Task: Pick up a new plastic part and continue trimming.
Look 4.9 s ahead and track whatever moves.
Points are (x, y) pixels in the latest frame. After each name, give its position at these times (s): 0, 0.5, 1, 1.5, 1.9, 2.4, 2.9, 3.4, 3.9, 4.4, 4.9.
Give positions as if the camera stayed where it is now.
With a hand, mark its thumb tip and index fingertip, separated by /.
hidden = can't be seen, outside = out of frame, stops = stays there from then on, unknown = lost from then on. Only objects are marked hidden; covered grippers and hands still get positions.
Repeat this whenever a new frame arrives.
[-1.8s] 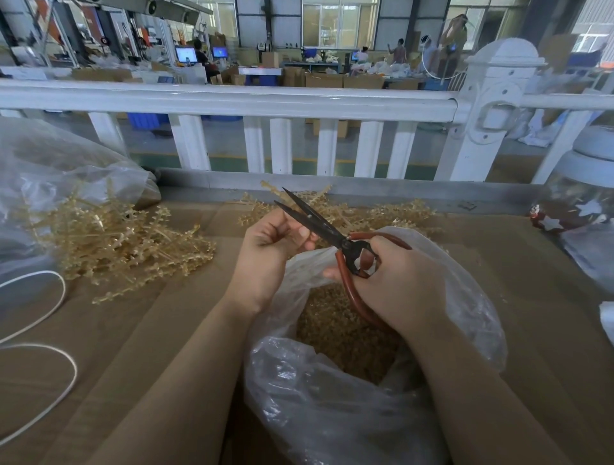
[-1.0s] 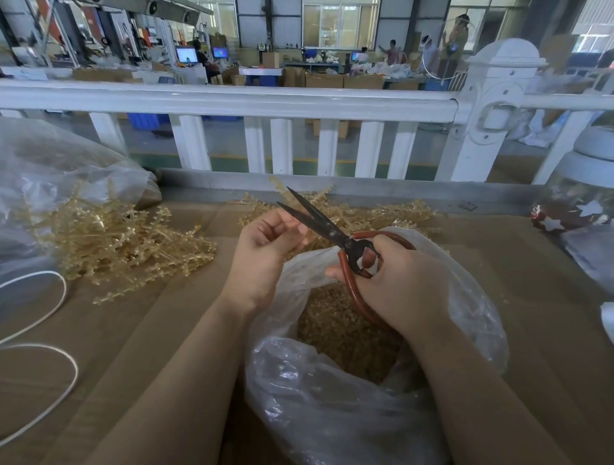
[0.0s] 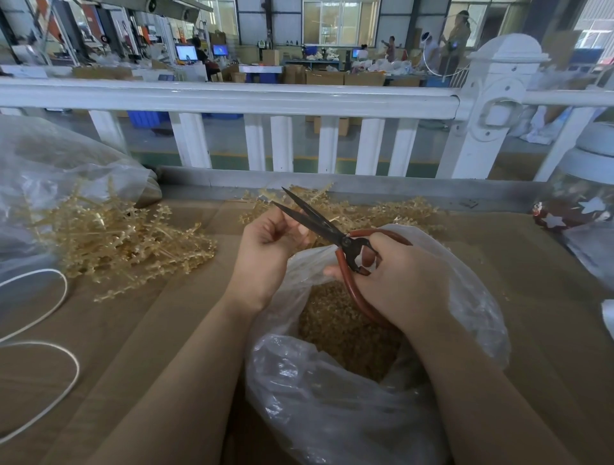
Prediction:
golden plastic sprig: (291, 209) (290, 212) (295, 213) (289, 207) (289, 209) (285, 204) (289, 206) (292, 202) (296, 204) (303, 216) (305, 220)
left hand: (303, 228)/(312, 228) (305, 228)/(310, 227) (306, 224)/(309, 223) (296, 222)/(302, 229) (296, 222)/(304, 229) (297, 219)/(303, 227) (285, 210)/(292, 206) (282, 212)/(292, 205) (286, 214)/(294, 211) (298, 224)/(305, 224) (302, 226)/(308, 228)
right hand: (329, 265)/(354, 260) (328, 261)/(376, 273) (331, 259)/(363, 266) (331, 261)/(359, 262) (329, 262)/(357, 257) (327, 260)/(364, 268) (329, 260)/(376, 275) (328, 261)/(379, 274) (329, 263)/(363, 265) (331, 267)/(361, 259) (329, 260)/(367, 267)

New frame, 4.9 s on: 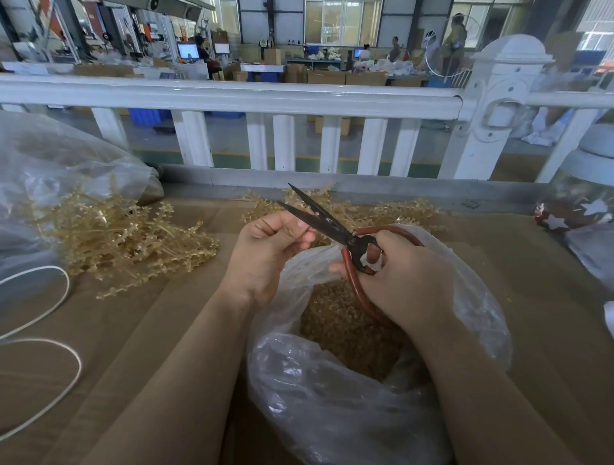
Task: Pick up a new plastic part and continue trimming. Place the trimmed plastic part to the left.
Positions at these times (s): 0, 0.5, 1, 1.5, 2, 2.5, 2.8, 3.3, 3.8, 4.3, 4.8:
red-handled scissors: (353, 242) (354, 241) (354, 240) (353, 242) (353, 244) (352, 244) (354, 242) (366, 233) (366, 235) (361, 245) (358, 245)
golden plastic sprig: (309, 219) (310, 219) (315, 226) (315, 230) (318, 237) (317, 236) (316, 232) (273, 216) (137, 222) hidden hidden
left hand: (305, 225)/(312, 227) (306, 222)/(312, 224) (314, 224)/(321, 225) (302, 225)/(314, 221) (308, 236)/(324, 233) (306, 234)/(322, 231) (308, 225)/(321, 226) (260, 217)/(267, 209) (159, 227)/(159, 217) (210, 219)/(206, 195) (286, 252)/(281, 241)
right hand: (333, 260)/(370, 267) (332, 261)/(375, 268) (334, 258)/(372, 267) (334, 257)/(369, 265) (330, 262)/(370, 263) (335, 266)/(367, 270) (334, 261)/(371, 270) (340, 247)/(377, 249) (354, 246)/(383, 243) (349, 254)/(378, 252) (349, 254)/(374, 253)

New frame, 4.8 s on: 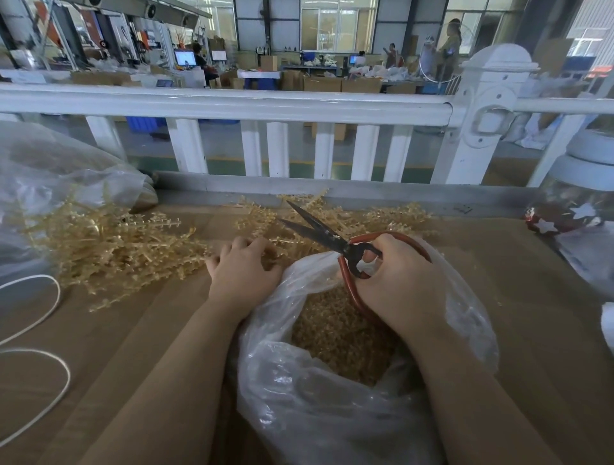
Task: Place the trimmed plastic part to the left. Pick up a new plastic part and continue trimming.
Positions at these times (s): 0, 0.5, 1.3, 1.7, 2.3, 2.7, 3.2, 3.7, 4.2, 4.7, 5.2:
red-handled scissors: (349, 250) (355, 237) (352, 245) (350, 245) (361, 232) (385, 217) (400, 212) (377, 217) (364, 224) (365, 224) (348, 243)
golden plastic sprig: hidden hidden hidden (265, 240) (255, 189) (314, 221) (322, 220) (320, 229) (316, 232) (307, 232) (268, 221)
left hand: (279, 258)/(274, 247) (238, 220)/(234, 215) (285, 268)/(292, 237) (270, 240)/(276, 241) (233, 210)/(246, 208) (283, 218)/(298, 226) (286, 220)/(302, 229) (334, 266)/(320, 264) (333, 251)/(328, 256) (334, 255)/(332, 253) (297, 224)/(302, 226)
right hand: (340, 260)/(365, 259) (346, 259)/(367, 258) (349, 256)/(372, 263) (347, 257)/(370, 265) (351, 243)/(371, 257) (366, 226)/(352, 246) (371, 228)/(361, 239) (351, 247)/(350, 242) (336, 250)/(344, 244) (334, 249)/(342, 241) (320, 269)/(351, 259)

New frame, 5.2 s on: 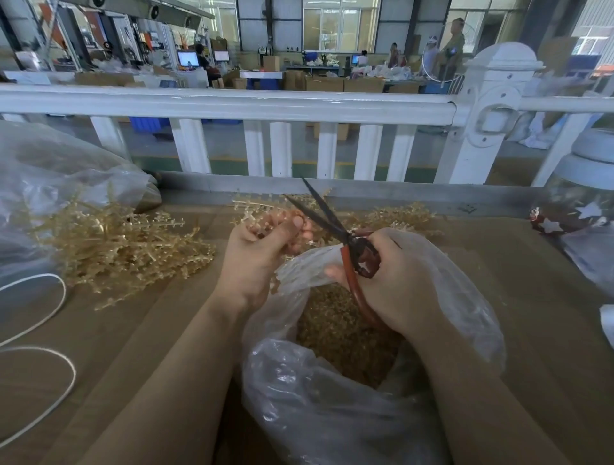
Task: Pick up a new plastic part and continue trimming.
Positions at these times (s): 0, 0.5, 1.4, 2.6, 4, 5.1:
golden plastic sprig: (272, 221) (271, 222) (274, 226) (279, 234) (284, 244) (287, 248)
left hand: (300, 223)/(306, 225) (301, 227)/(305, 228) (304, 232)/(309, 230) (301, 236)/(299, 230) (300, 247)/(301, 250) (300, 232)/(304, 227)
right hand: (324, 268)/(355, 259) (324, 273)/(353, 255) (323, 267)/(351, 256) (328, 271)/(349, 260) (324, 274)/(347, 257) (325, 275)/(336, 252)

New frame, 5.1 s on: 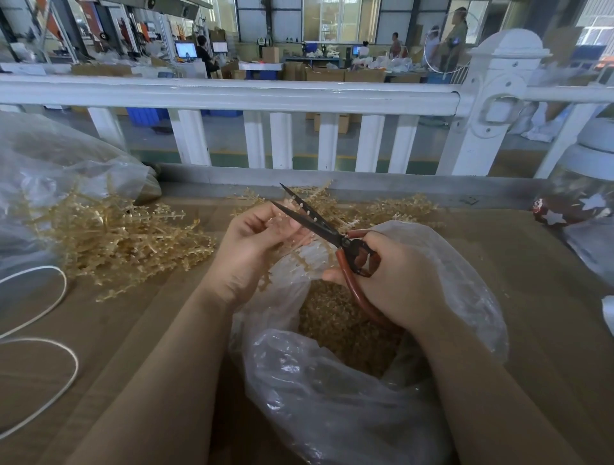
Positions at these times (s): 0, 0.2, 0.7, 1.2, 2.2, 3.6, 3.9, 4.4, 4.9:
red-handled scissors: (346, 244) (346, 244) (346, 242) (346, 240) (346, 240) (358, 228) (361, 223) (382, 212) (356, 229)
golden plastic sprig: (288, 240) (287, 240) (288, 241) (288, 239) (295, 248) (304, 249) (309, 247) (318, 234) (282, 201)
left hand: (301, 224)/(306, 219) (297, 223)/(304, 219) (306, 228)/(308, 222) (303, 225)/(307, 214) (313, 228)/(319, 228) (306, 221)/(316, 228) (320, 224)/(317, 214) (334, 261)/(334, 253) (298, 226)/(296, 213)
right hand: (326, 267)/(338, 244) (326, 270)/(338, 246) (324, 266)/(350, 253) (320, 265)/(351, 248) (324, 263)/(342, 243) (335, 248)/(343, 248) (338, 248)/(340, 252) (355, 234)/(350, 247) (330, 249)/(352, 253)

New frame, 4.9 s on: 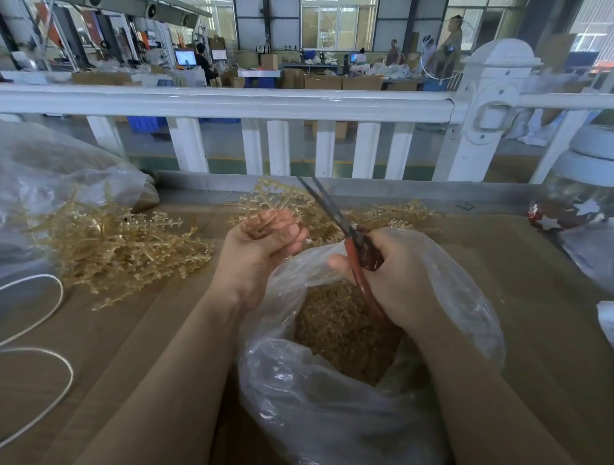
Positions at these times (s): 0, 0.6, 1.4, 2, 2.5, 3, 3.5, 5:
red-handled scissors: (352, 236) (344, 249) (342, 248) (343, 246) (342, 246) (343, 245) (343, 245) (351, 232)
golden plastic sprig: (278, 208) (278, 211) (278, 212) (284, 213) (283, 213) (282, 210) (286, 216) (311, 235)
left hand: (295, 233)/(292, 220) (306, 234)/(307, 223) (298, 234)/(301, 225) (304, 232)/(308, 228) (300, 233)/(303, 229) (299, 232)/(303, 225) (304, 238)/(307, 231) (335, 257)/(333, 249)
right hand: (326, 255)/(348, 260) (318, 271)/(346, 254) (321, 267)/(344, 255) (328, 264)/(355, 264) (324, 265)/(354, 263) (323, 266)/(350, 261) (325, 262)/(355, 263) (333, 251)/(340, 256)

